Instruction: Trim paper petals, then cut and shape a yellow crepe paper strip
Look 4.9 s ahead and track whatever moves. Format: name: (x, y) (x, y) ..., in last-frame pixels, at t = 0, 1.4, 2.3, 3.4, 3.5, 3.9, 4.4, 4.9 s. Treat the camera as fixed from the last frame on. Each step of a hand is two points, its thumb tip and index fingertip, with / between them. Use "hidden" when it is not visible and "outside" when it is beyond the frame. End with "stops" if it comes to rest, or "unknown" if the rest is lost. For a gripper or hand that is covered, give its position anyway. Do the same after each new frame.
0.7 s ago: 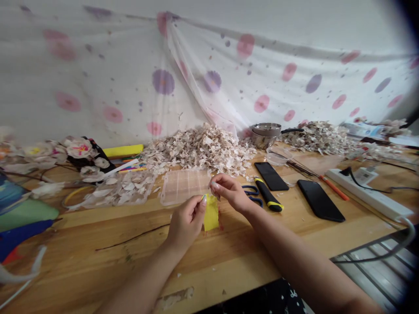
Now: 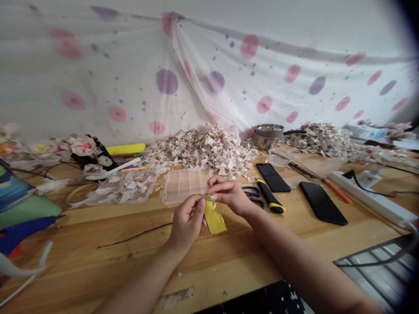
left hand: (205, 200)/(209, 202) (205, 200)/(208, 201) (206, 203)/(210, 206) (207, 202)/(210, 203) (209, 202)/(211, 202) (211, 204)/(210, 211) stops
right hand: (211, 200)/(208, 194) (212, 195)/(208, 193) (212, 196)/(214, 196) (211, 193)/(212, 196) (212, 191)/(211, 194) (212, 189)/(215, 194) (217, 187)/(206, 185) (210, 189)/(205, 191)

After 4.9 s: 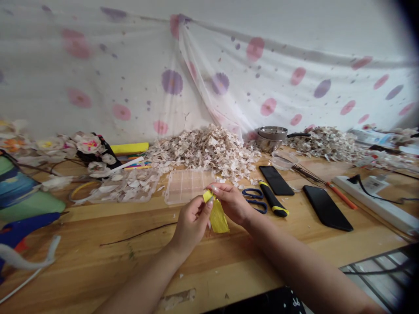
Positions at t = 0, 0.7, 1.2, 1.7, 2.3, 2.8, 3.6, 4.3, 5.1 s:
left hand: (213, 203)/(212, 211) (210, 199)/(211, 209) (212, 199)/(212, 214) (213, 203)/(213, 215) (208, 196)/(212, 205) (207, 196)/(212, 204) (210, 199)/(213, 206) stops
right hand: (214, 190)/(209, 191) (213, 188)/(207, 193) (216, 187)/(216, 195) (216, 189)/(213, 194) (211, 187)/(208, 192) (207, 193)/(203, 198) (210, 186)/(209, 194) (212, 188)/(210, 192) (212, 186)/(212, 192)

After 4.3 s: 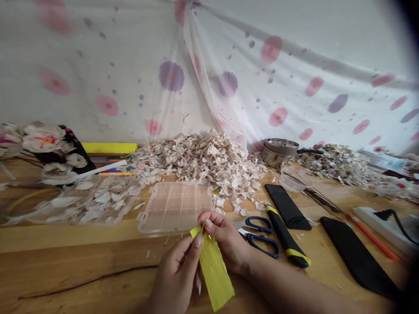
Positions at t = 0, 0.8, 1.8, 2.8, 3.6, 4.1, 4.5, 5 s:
yellow crepe paper strip: (213, 269) (212, 270) (212, 273) (207, 257) (211, 268) (211, 270) stops
left hand: (206, 239)/(209, 251) (206, 240)/(209, 256) (206, 240)/(206, 258) (195, 233)/(199, 236) (201, 238)/(204, 236) (201, 240)/(205, 233) stops
right hand: (206, 223)/(204, 225) (208, 219)/(206, 227) (206, 224)/(206, 230) (206, 220)/(200, 215) (201, 236)/(197, 228) (206, 225)/(199, 228) (206, 222)/(204, 229) (206, 220)/(201, 226)

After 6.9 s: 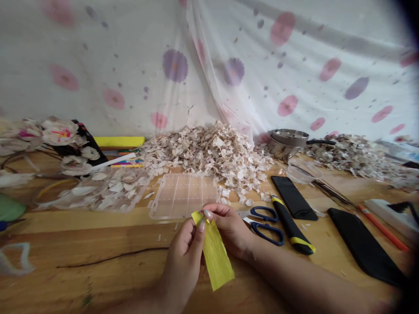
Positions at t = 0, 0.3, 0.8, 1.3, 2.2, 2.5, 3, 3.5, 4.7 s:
right hand: (206, 214)/(204, 213) (207, 220)/(204, 211) (208, 217)/(206, 218) (208, 215)/(209, 219) (203, 220)/(204, 221) (202, 223)/(205, 222) (205, 217)/(202, 219) (210, 213)/(207, 216) (210, 213)/(203, 217)

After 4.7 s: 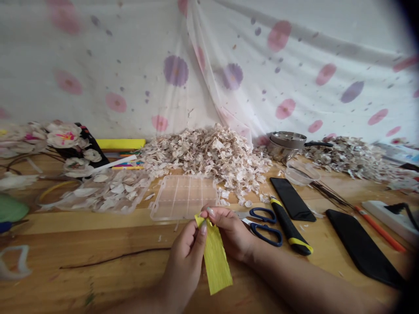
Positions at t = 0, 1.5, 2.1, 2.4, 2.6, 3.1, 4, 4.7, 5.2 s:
yellow crepe paper strip: (216, 257) (216, 257) (216, 257) (214, 257) (215, 258) (217, 262) (219, 264) stops
left hand: (209, 225)/(213, 222) (209, 225)/(213, 222) (209, 226)/(213, 222) (208, 225)/(211, 222) (208, 226)/(210, 232) (213, 230)/(210, 244) (214, 231)/(210, 246) stops
right hand: (210, 214)/(203, 218) (210, 218)/(211, 221) (210, 215)/(210, 220) (207, 214)/(205, 214) (212, 201)/(208, 189) (275, 196)/(296, 191) unknown

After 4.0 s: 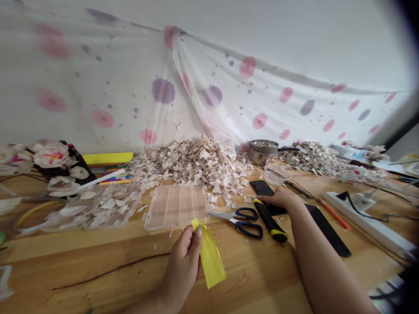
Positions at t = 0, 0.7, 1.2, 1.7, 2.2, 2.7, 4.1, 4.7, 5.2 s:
left hand: (205, 229)/(203, 243) (206, 229)/(204, 242) (206, 230)/(204, 244) (205, 231)/(204, 243) (206, 231)/(204, 244) (206, 230)/(204, 243) (207, 230)/(203, 244) (201, 227)/(200, 240) (200, 226)/(200, 235)

